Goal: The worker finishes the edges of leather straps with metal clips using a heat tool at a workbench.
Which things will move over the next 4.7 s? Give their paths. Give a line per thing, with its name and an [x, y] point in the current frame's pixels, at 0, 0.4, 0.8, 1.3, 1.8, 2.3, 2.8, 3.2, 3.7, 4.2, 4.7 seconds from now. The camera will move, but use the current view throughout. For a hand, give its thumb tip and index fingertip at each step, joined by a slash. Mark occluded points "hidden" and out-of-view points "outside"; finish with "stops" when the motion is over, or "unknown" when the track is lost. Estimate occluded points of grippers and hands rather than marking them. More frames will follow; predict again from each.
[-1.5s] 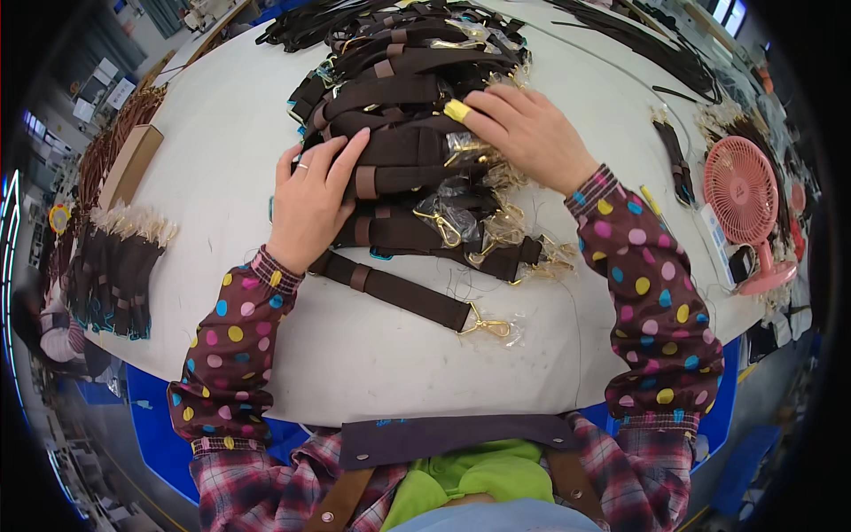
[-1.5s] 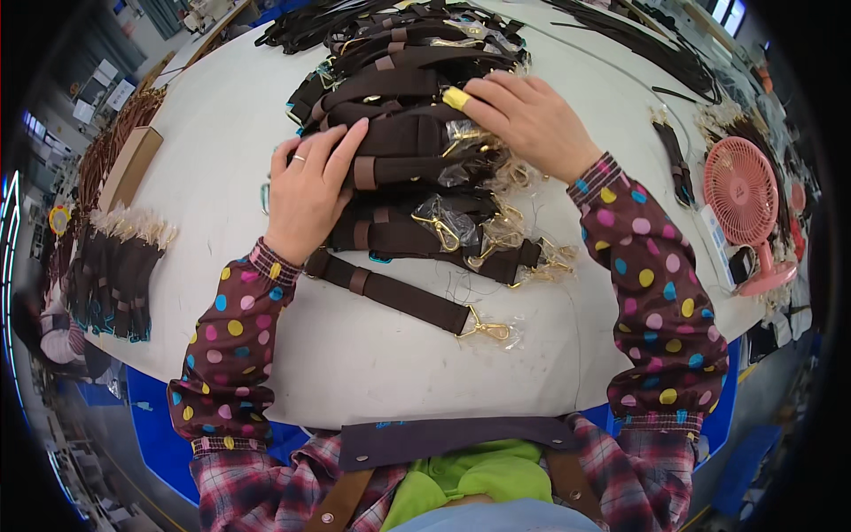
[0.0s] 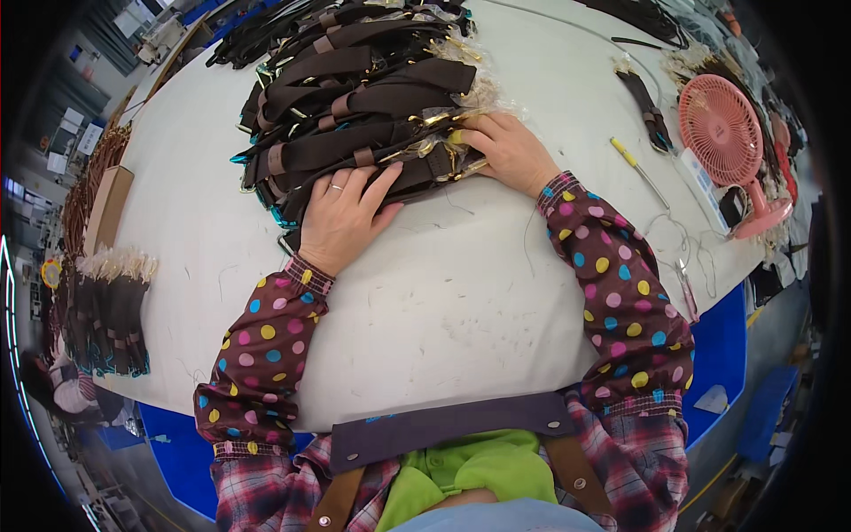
yellow and silver corded heat tool: [640, 172] [640, 172] [640, 172] [640, 172] [640, 172] [640, 172] [622, 132] [544, 148] [455, 241] [451, 243] [468, 234]
left hand: [390, 207]/[394, 164] [391, 236]/[405, 204] [390, 233]/[408, 216] [430, 300]/[451, 287] [427, 302]/[448, 289] outside/[327, 513] outside [256, 529]/outside [431, 226]/[454, 225] [396, 217]/[428, 218] [430, 201]/[465, 208]
right hand: [474, 168]/[456, 140] [482, 211]/[468, 154] [432, 204]/[427, 160] [695, 165]/[703, 143] [695, 177]/[691, 149] [663, 165]/[671, 141] [622, 148]/[633, 130] [534, 161]/[521, 152] [458, 257]/[445, 250] [451, 263]/[458, 261] [472, 254]/[477, 258]

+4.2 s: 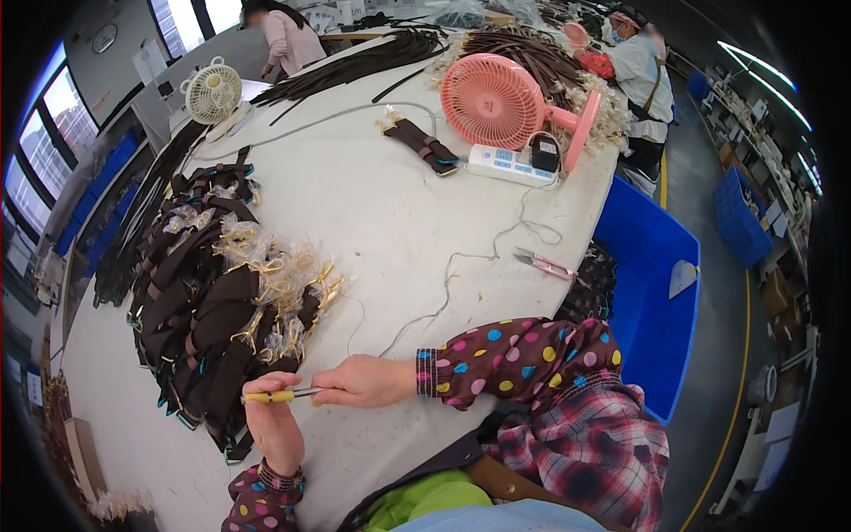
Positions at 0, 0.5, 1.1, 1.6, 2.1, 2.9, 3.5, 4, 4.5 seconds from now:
yellow and silver corded heat tool: [303, 392] [314, 376] [318, 372] [326, 373] [321, 363] [327, 370] [326, 373] [326, 369] [298, 380]
left hand: [252, 400]/[276, 386] [269, 375]/[299, 361] [280, 368]/[310, 358] [295, 368]/[327, 359] [279, 364]/[311, 348] [275, 367]/[313, 358] [275, 370]/[311, 362] [274, 366]/[311, 360] [259, 380]/[297, 360]
right hand: [317, 403]/[328, 395] [332, 386]/[343, 383] [331, 378]/[340, 377] [335, 379]/[334, 377] [332, 371]/[325, 354] [337, 375]/[330, 359] [339, 376]/[329, 361] [338, 372]/[328, 356] [368, 364]/[360, 344]

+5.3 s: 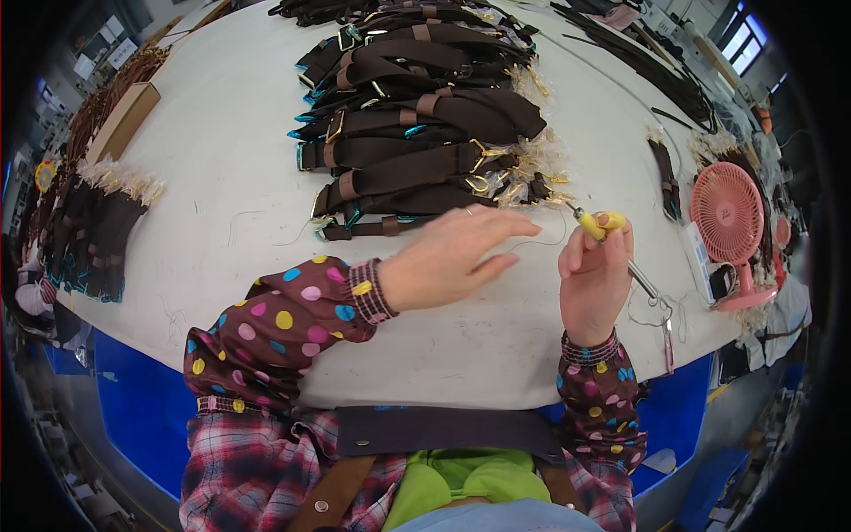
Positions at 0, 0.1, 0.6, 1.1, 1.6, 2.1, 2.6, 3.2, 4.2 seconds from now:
yellow and silver corded heat tool: [616, 250] [644, 251] [608, 269] [509, 296] [512, 290] [522, 284] [515, 292] [521, 297] [529, 285]
brown strap with gold clip: [412, 170] [412, 170] [416, 216] [403, 280] [408, 280] [405, 263] [405, 280] stops
left hand: [509, 261]/[531, 223] [454, 203]/[473, 179] [408, 248]/[436, 240] [409, 310]/[423, 289] [446, 302]/[460, 275] [454, 279]/[476, 253] [457, 300]/[454, 281] [451, 286]/[438, 278] [454, 291]/[439, 284]
right hand: [619, 227]/[597, 220] [653, 227]/[623, 210] [595, 243]/[582, 226] [484, 301]/[487, 282] [490, 295]/[494, 268] [497, 279]/[500, 258] [497, 288]/[496, 272] [499, 297]/[499, 278] [484, 292]/[499, 284]

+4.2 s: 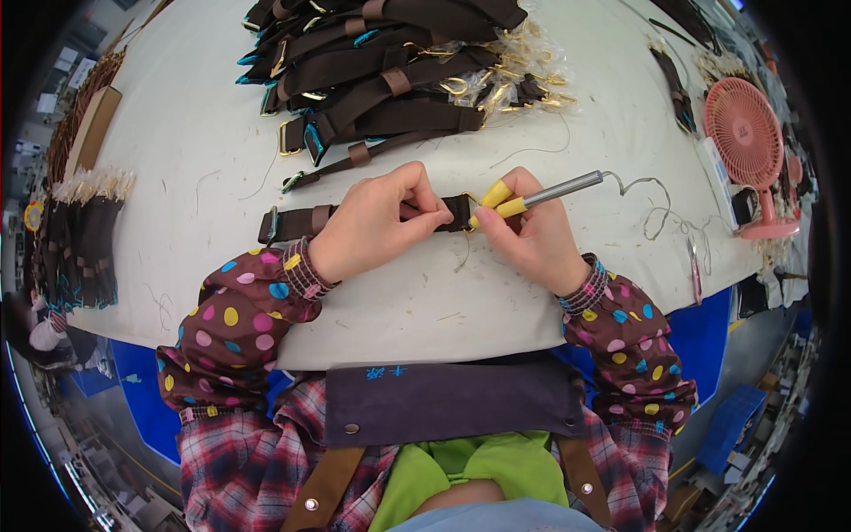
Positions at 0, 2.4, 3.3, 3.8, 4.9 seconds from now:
yellow and silver corded heat tool: [529, 201] hidden [519, 204] [514, 203] [520, 185]
left hand: [440, 217]/[421, 210] [441, 218]/[422, 210] [437, 223]/[431, 212] [439, 222]/[433, 211] [443, 183]/[432, 182]

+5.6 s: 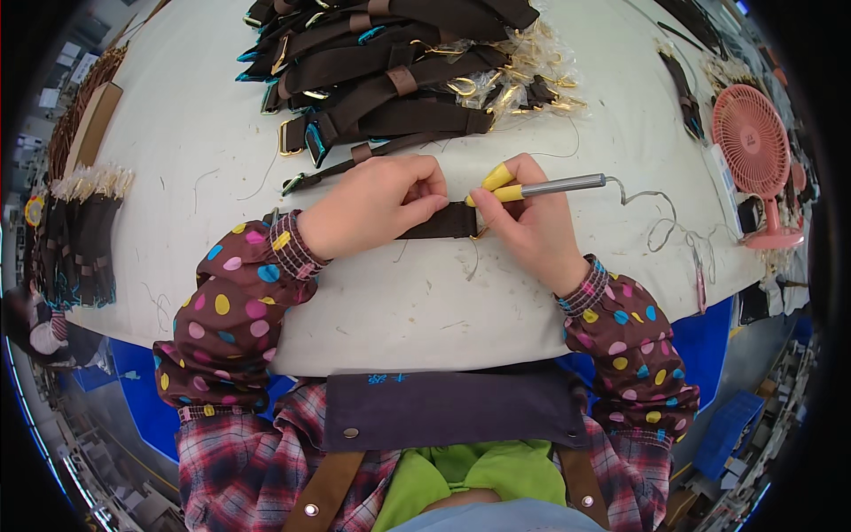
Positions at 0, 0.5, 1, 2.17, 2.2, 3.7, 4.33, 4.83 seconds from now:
yellow and silver corded heat tool: [529, 190] [522, 183] [544, 197] [529, 209] [529, 209] [549, 185] [529, 183] [528, 183]
left hand: [441, 205]/[428, 197] [443, 195]/[430, 192] [409, 201]/[397, 178] [429, 238]/[423, 222] [429, 238]/[421, 224] [462, 196]/[447, 187] [449, 173]/[440, 175] [450, 176]/[441, 178]
right hand: [473, 194]/[495, 185] [468, 188]/[490, 181] [488, 188]/[500, 176] [477, 217]/[491, 208] [476, 218]/[491, 210] [498, 180]/[511, 180] [480, 183]/[496, 181] [480, 184]/[497, 181]

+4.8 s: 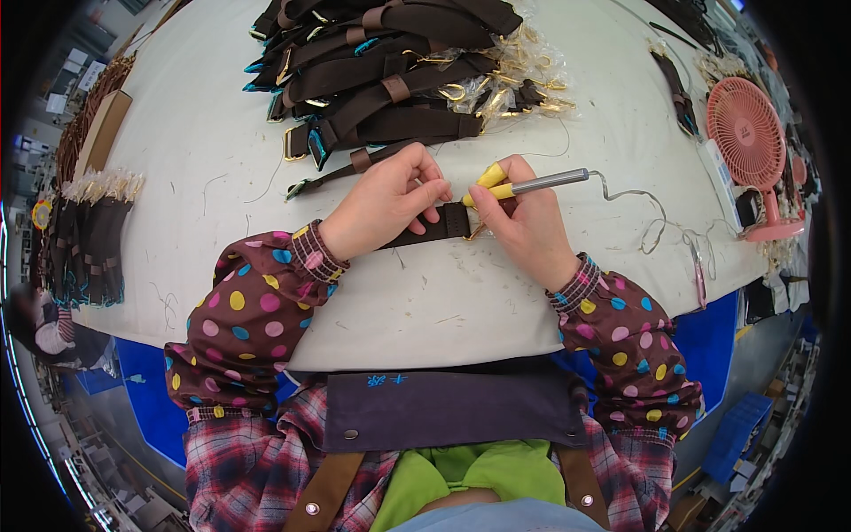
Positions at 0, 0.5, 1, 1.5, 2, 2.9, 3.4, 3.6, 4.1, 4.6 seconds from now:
yellow and silver corded heat tool: [519, 188] [523, 193] [528, 199] [522, 202] [522, 202] [522, 203] [527, 200] [519, 194] [515, 194] [534, 211]
left hand: [444, 184]/[435, 186] [445, 183]/[435, 185] [434, 235]/[448, 215] [445, 227]/[444, 216] [443, 225]/[442, 214] [445, 218]/[442, 210] [449, 202]/[440, 197] [446, 196]/[438, 195] unknown

